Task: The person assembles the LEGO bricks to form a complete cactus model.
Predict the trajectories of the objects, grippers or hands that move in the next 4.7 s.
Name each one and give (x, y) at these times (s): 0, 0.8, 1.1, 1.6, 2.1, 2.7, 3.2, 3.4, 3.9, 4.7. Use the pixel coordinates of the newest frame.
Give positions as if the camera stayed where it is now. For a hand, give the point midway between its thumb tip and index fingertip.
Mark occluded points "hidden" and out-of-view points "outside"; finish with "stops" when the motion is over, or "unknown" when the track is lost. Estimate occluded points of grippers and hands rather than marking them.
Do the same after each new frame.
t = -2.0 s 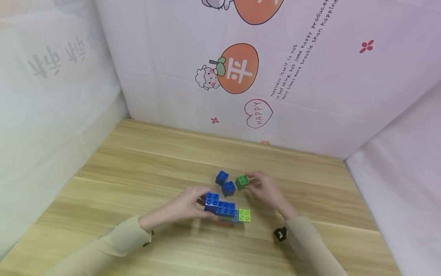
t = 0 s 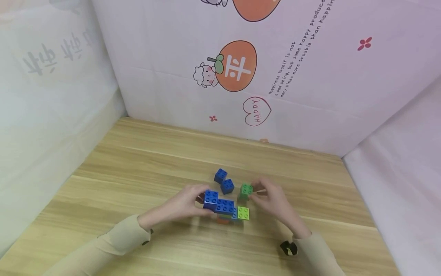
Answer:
green square brick: (246, 192) (250, 198) (251, 200) (251, 203) (249, 207) (250, 210) stops
right hand: (254, 192) (259, 198) (260, 201) (260, 204) (259, 207) stops

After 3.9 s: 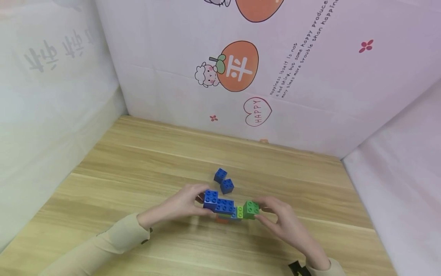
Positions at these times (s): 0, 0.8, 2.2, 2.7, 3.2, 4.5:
right hand: (258, 209) (258, 209) (252, 212) stops

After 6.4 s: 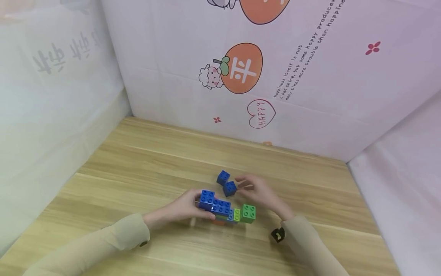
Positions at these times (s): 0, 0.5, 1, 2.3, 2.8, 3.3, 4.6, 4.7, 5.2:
blue square brick: (229, 189) (230, 190) (230, 190) (236, 188) (232, 193) (230, 198) (226, 204) stops
right hand: (240, 187) (238, 188) (238, 190) (244, 188) (241, 194) (238, 199) (232, 204) stops

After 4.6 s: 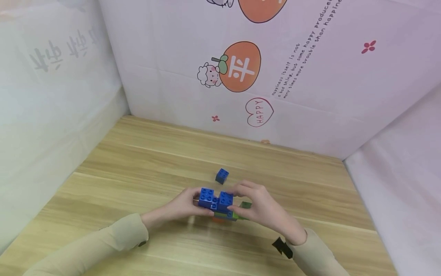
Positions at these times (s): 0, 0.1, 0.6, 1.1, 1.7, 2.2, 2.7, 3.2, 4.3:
right hand: (232, 202) (232, 202) (231, 203) (232, 202) (234, 203) (240, 189) (241, 178) (234, 174) (231, 176)

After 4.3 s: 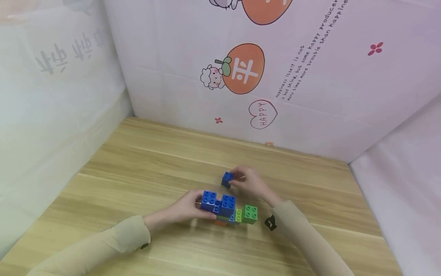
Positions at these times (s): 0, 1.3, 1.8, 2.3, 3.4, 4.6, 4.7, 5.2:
blue square brick: (228, 179) (235, 181) (235, 183) (234, 189) (230, 195) stops
right hand: (234, 179) (243, 180) (244, 183) (243, 188) (240, 194) (241, 199) stops

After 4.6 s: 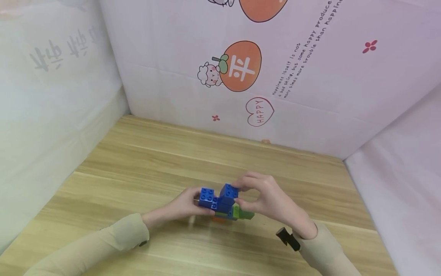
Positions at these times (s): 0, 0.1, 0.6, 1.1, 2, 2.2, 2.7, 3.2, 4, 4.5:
right hand: (239, 195) (240, 195) (240, 197) (238, 198) (238, 197) (237, 198) (237, 198) (237, 197) (248, 198) (255, 208)

